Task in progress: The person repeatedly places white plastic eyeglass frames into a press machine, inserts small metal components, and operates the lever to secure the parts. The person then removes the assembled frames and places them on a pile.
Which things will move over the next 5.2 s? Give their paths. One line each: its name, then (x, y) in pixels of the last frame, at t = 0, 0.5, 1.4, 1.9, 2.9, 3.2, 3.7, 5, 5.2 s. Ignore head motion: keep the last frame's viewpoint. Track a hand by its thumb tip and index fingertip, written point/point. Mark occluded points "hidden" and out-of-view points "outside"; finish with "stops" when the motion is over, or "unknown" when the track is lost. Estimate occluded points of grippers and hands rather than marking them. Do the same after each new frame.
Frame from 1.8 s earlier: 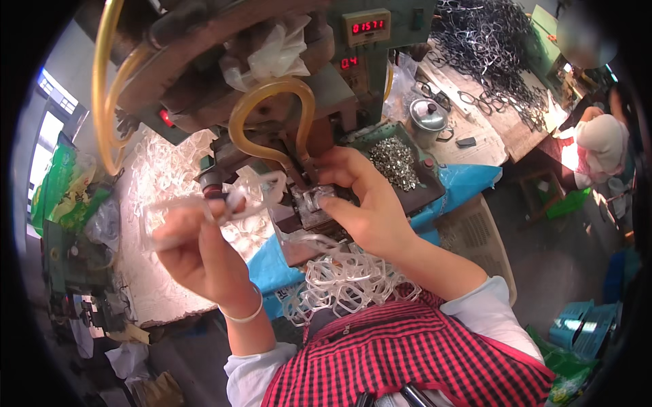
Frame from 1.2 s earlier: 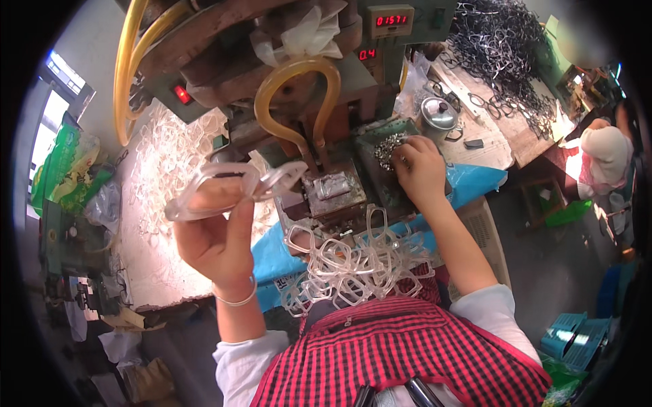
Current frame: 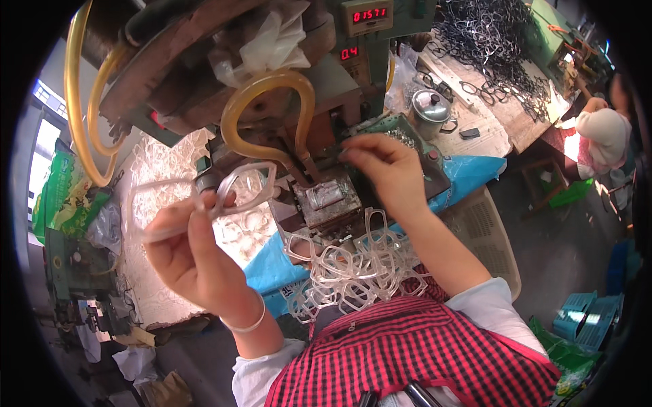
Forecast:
translucent white eyeglass frame: (204, 201) (209, 189) (344, 233) (345, 240) (345, 240) (345, 240) hidden hidden hidden
translucent white eyeglass frame: hidden hidden hidden hidden (227, 216) (216, 222) (319, 239) (348, 238) (348, 238)
left hand: (190, 210)/(185, 198) (197, 210)/(188, 198) (342, 244)/(347, 250) (210, 260)/(203, 259) (230, 210)/(231, 207) (211, 230)/(207, 228) (311, 243)/(312, 247) (269, 235)/(264, 232) (254, 222)/(248, 222)
right hand: (348, 158)/(344, 148) (318, 192)/(324, 143) (432, 148)/(427, 145) (405, 153)/(403, 144) (334, 174)/(335, 161) (329, 186)/(332, 146) (375, 170)/(373, 152) (449, 167)/(449, 159) (408, 182)/(406, 172)

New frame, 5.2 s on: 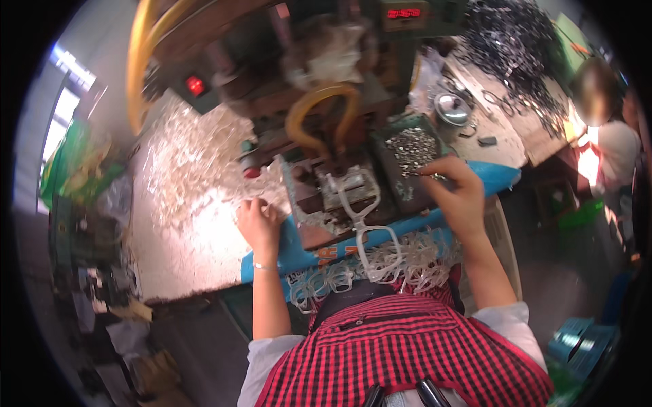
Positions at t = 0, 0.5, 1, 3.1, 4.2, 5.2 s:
translucent white eyeglass frame: (260, 206) (231, 203) (351, 228) (355, 220) hidden hidden
translucent white eyeglass frame: hidden hidden hidden (217, 157) (370, 221) (370, 221)
left hand: (270, 206)/(263, 206) (216, 216)/(213, 206) (337, 233)/(333, 237) (207, 164)/(206, 153) (204, 213)/(201, 210) (241, 213)/(245, 207)
right hand: (428, 179)/(427, 170) (352, 172)/(352, 137) (408, 165)/(406, 152) (341, 175)/(348, 127) (424, 151)/(424, 146) (355, 167)/(356, 137)

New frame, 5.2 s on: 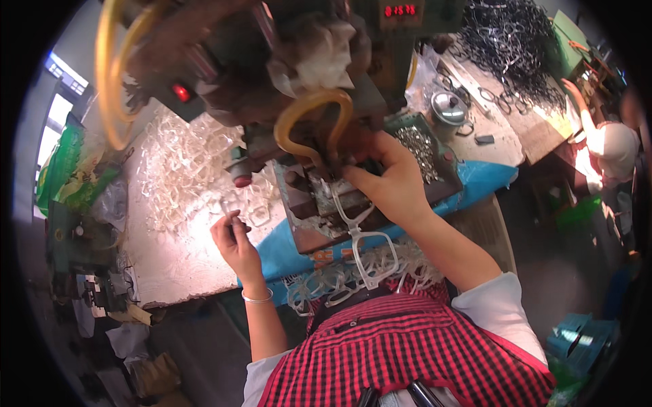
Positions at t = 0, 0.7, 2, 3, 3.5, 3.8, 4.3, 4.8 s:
translucent white eyeglass frame: (234, 213) (337, 231) (369, 228) hidden hidden hidden hidden hidden
translucent white eyeglass frame: hidden hidden hidden (216, 183) (366, 227) (361, 230) stops
left hand: (235, 219)/(238, 213) (332, 237)/(328, 242) (250, 189)/(250, 186) (201, 201)/(191, 186) (362, 241)/(363, 237) (340, 271)/(338, 263) (236, 192)/(223, 203) (233, 188)/(232, 193)
right hand: (349, 172)/(349, 141) (391, 163)/(390, 145) (452, 180)/(452, 172) (339, 182)/(339, 140) (441, 182)/(443, 168) (413, 162)/(413, 160) (409, 160)/(409, 156) (369, 176)/(366, 151)

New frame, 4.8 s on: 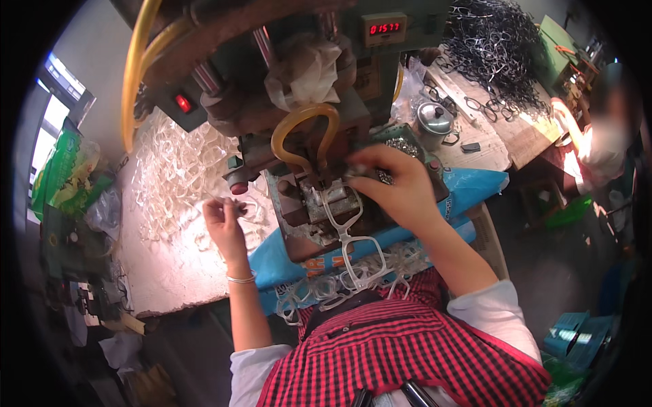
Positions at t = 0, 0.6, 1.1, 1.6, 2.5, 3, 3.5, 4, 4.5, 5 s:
translucent white eyeglass frame: (222, 211) (213, 184) (352, 235) (353, 235) (353, 235) hidden hidden hidden hidden hidden
translucent white eyeglass frame: hidden hidden hidden hidden (215, 209) (213, 183) (354, 234) stops
left hand: (227, 199)/(226, 203) (191, 204)/(184, 188) (341, 244)/(349, 247) (229, 269)/(228, 270) (203, 198)/(216, 201) (206, 193)/(190, 187) (346, 241)/(350, 242) (209, 258)/(202, 255) (233, 241)/(232, 244) (239, 220)/(241, 220)
right hand: (357, 185)/(354, 161) (327, 192)/(330, 152) (396, 172)/(398, 165) (402, 166)/(406, 159) (369, 182)/(367, 174) (328, 186)/(331, 143) (402, 174)/(401, 168) (407, 173)/(409, 167) (421, 184)/(424, 177) (335, 183)/(339, 155)

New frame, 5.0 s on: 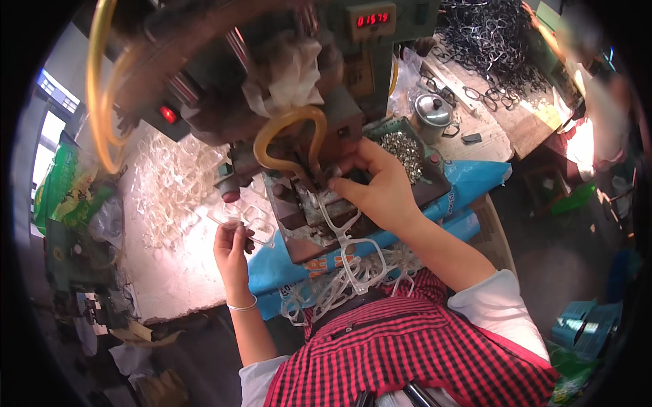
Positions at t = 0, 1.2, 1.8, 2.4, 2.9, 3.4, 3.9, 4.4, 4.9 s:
translucent white eyeglass frame: (240, 224) (354, 237) (353, 235) (353, 235) hidden hidden hidden hidden hidden
translucent white eyeglass frame: hidden hidden hidden (201, 221) (244, 285) (350, 240) stops
left hand: (239, 224)/(241, 224) (338, 265)/(348, 267) (204, 202)/(201, 206) (207, 211)/(203, 210) (248, 263)/(240, 252) (364, 245)/(374, 232) (223, 273)/(213, 266) (244, 214)/(240, 203) (229, 217)/(239, 212)
right hand: (332, 183)/(336, 153) (400, 156)/(402, 152) (408, 166)/(408, 160) (336, 181)/(337, 154) (335, 199)/(336, 152) (395, 162)/(397, 158) (431, 158)/(429, 152) (400, 162)/(400, 154) (333, 183)/(332, 147)

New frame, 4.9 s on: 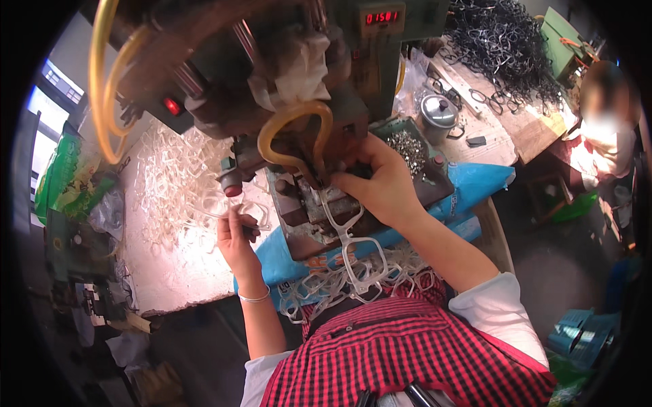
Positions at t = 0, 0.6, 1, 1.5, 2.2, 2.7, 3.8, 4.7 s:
translucent white eyeglass frame: (232, 211) (340, 246) (352, 234) (349, 237) (349, 237) (349, 237) hidden hidden
translucent white eyeglass frame: hidden hidden hidden hidden (231, 231) (222, 206) (351, 235) (351, 235)
left hand: (231, 211)/(241, 206) (324, 241)/(351, 247) (337, 224)/(362, 238) (183, 231)/(179, 227) (225, 220)/(226, 223) (195, 223)/(186, 207) (308, 398)/outside (215, 197)/(219, 204)
right hand: (337, 181)/(337, 145) (378, 171)/(376, 157) (387, 169)/(385, 162) (399, 151)/(396, 146) (355, 174)/(351, 155) (328, 187)/(327, 146) (404, 154)/(403, 149) (349, 180)/(347, 153)

